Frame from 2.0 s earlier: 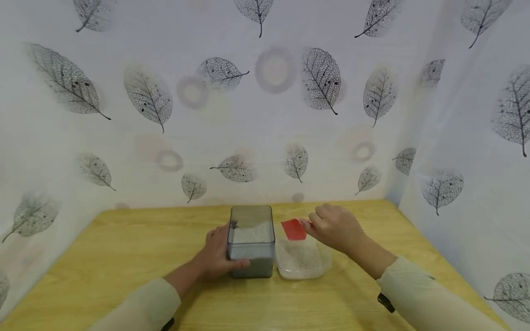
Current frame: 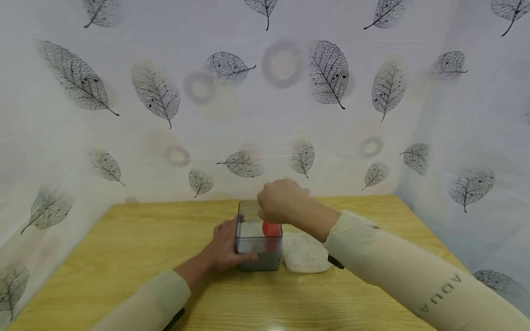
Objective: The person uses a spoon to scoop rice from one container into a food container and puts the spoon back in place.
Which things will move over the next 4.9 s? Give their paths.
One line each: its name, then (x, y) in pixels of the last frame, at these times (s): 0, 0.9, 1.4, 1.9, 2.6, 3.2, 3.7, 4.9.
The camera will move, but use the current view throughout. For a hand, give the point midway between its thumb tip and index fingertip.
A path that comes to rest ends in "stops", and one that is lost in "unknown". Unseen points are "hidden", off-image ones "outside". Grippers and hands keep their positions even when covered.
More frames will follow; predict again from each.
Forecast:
red plastic scoop: (272, 230) (263, 228) (263, 227) (266, 222) (295, 206) (322, 223) (327, 231) (281, 208)
right hand: (270, 211) (288, 221) (291, 222) (298, 218) (329, 205) (354, 219) (356, 227) (310, 203)

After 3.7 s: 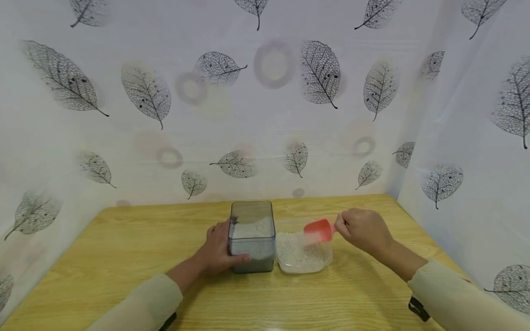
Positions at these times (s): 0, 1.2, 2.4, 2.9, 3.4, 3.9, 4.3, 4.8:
red plastic scoop: (320, 231) (273, 208) (251, 230) (250, 230) (250, 229) (249, 230) (251, 227) (256, 222)
right hand: (349, 226) (302, 203) (263, 222) (263, 223) (265, 222) (266, 222) (272, 218) (288, 214)

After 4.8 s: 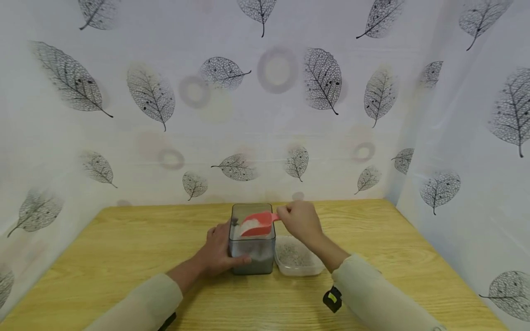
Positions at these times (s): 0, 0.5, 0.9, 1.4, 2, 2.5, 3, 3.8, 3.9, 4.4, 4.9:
red plastic scoop: (258, 224) (279, 208) (297, 213) (300, 224) (303, 224) (297, 197) (268, 211) (248, 233) stops
right hand: (289, 217) (312, 206) (329, 211) (328, 219) (328, 219) (330, 195) (298, 204) (262, 222) stops

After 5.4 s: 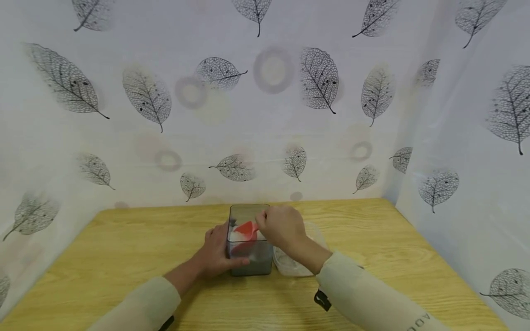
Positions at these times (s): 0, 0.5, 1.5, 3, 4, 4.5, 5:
red plastic scoop: (247, 231) (251, 229) (297, 212) (310, 211) (257, 229) (257, 233) (255, 235)
right hand: (268, 222) (279, 221) (329, 210) (339, 205) (260, 216) (261, 220) (264, 222)

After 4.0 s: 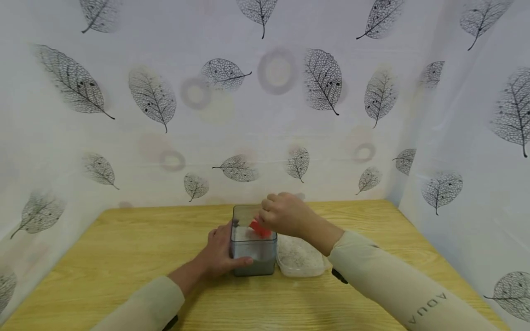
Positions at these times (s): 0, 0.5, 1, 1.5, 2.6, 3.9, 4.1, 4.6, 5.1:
red plastic scoop: (261, 229) (260, 233) (259, 235) (255, 232) (270, 210) (308, 248) (309, 249) (297, 213) (262, 217)
right hand: (263, 216) (265, 221) (267, 223) (278, 221) (302, 208) (330, 235) (331, 236) (330, 207) (285, 207)

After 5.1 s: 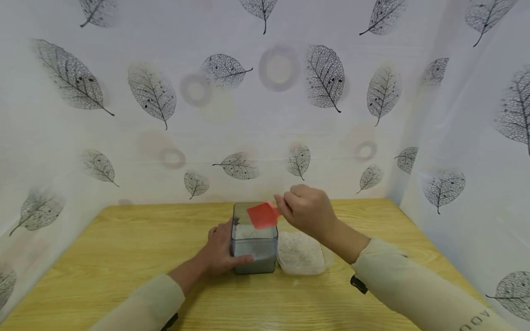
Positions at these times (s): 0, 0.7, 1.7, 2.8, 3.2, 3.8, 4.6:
red plastic scoop: (263, 215) (252, 228) (251, 230) (254, 228) (258, 219) (289, 208) (343, 237)
right hand: (286, 205) (259, 216) (260, 218) (280, 217) (290, 213) (320, 205) (372, 231)

